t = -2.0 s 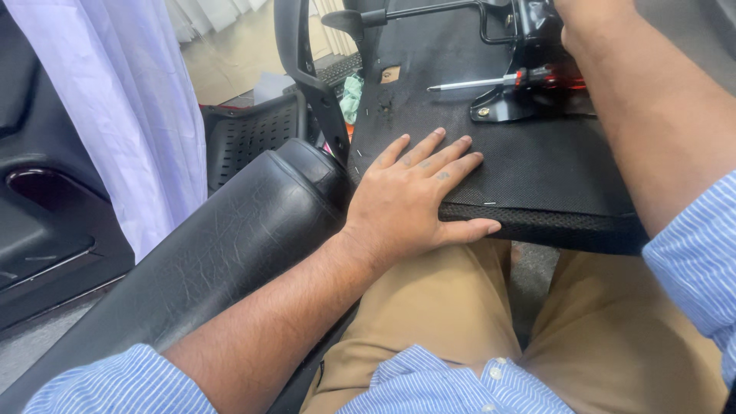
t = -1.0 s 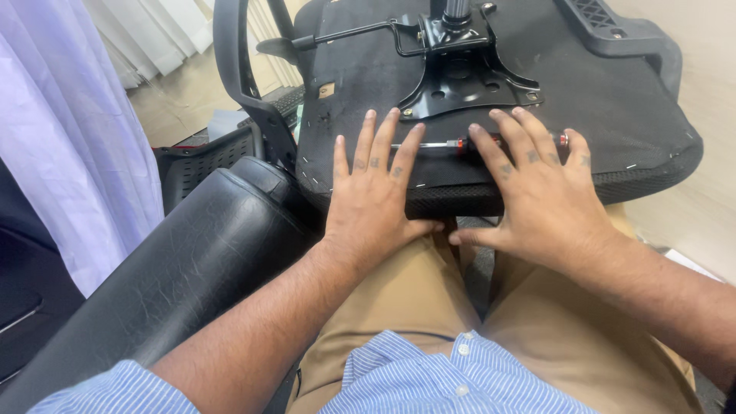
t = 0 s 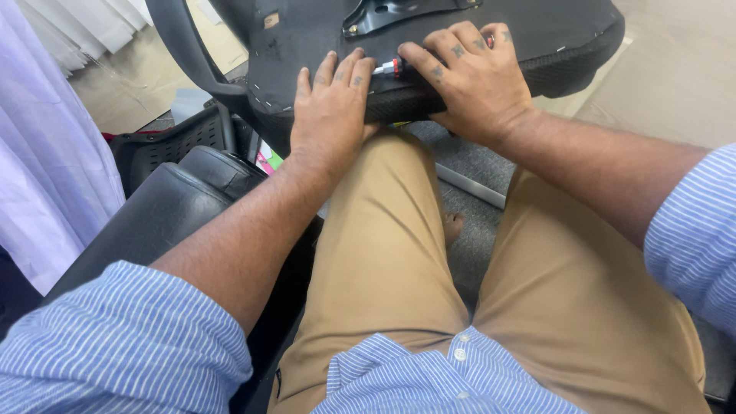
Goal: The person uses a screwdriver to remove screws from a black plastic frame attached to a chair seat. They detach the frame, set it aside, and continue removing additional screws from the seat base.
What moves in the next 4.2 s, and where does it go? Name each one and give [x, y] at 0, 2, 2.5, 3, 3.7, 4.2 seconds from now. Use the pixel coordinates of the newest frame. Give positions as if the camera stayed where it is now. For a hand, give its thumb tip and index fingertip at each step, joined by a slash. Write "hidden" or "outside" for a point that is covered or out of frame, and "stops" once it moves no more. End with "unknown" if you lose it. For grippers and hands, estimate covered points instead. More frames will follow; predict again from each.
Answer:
red and black screwdriver: [400, 66] hidden hidden [385, 56] [492, 63] [694, 109]
black office chair with upturned seat: [425, 23] hidden hidden [325, 61] [348, 18] [438, 135]

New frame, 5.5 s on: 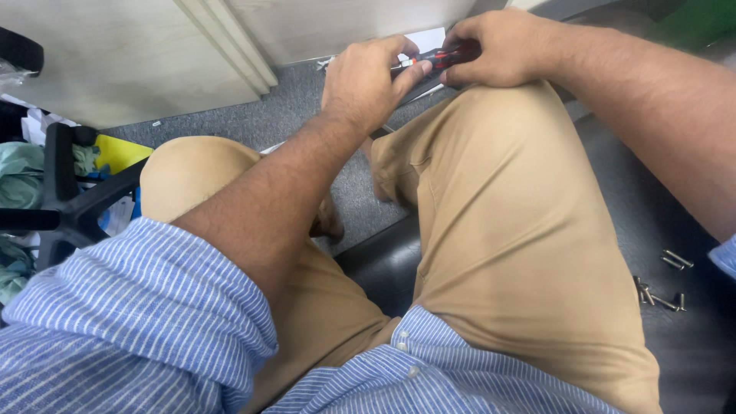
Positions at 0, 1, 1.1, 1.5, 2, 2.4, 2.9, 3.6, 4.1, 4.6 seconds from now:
red and black screwdriver: [431, 60] [435, 69] [433, 64] [425, 57] [410, 65] [401, 72] [391, 72] [385, 86] [373, 59] [253, 41]
black plastic armrest frame with holes: hidden [483, 51] [483, 51] [483, 51] [483, 51] [483, 51] [483, 51] [469, 86] [523, 60] [528, 83]
left hand: [430, 66]/[413, 57] [423, 78]/[410, 69] [420, 73]/[406, 66] [413, 64]/[398, 55] [399, 69]/[385, 62] [390, 77]/[377, 72] [380, 77]/[367, 73] [373, 95]/[358, 88] [360, 81]/[333, 65] [223, 132]/[152, 83]
right hand: [448, 82]/[454, 44] [462, 95]/[480, 80] [458, 96]/[474, 87] [454, 90]/[466, 86] [457, 78]/[458, 92] [479, 58]/[474, 79] [497, 51]/[474, 72] [495, 84]/[478, 84] [572, 63]/[554, 51] [617, 74]/[599, 42]

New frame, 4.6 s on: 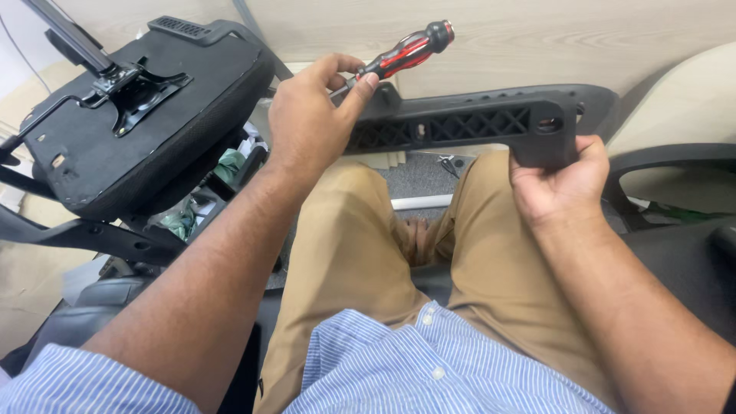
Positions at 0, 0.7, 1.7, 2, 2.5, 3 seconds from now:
red and black screwdriver: [391, 61] [368, 166] [410, 181] [424, 169] [409, 173] [395, 159]
black plastic armrest frame with holes: [506, 117] [404, 133] [396, 130] [390, 127] [376, 124] [366, 128]
left hand: [374, 82]/[358, 70] [350, 182]/[336, 168] [316, 159]/[287, 134] [302, 178]/[288, 163] [291, 184]/[276, 168] [300, 169]/[288, 134]
right hand: [574, 134]/[562, 116] [526, 205]/[495, 207] [425, 200]/[432, 178] [438, 183]/[448, 163] [423, 189]/[426, 166] [407, 168]/[422, 133]

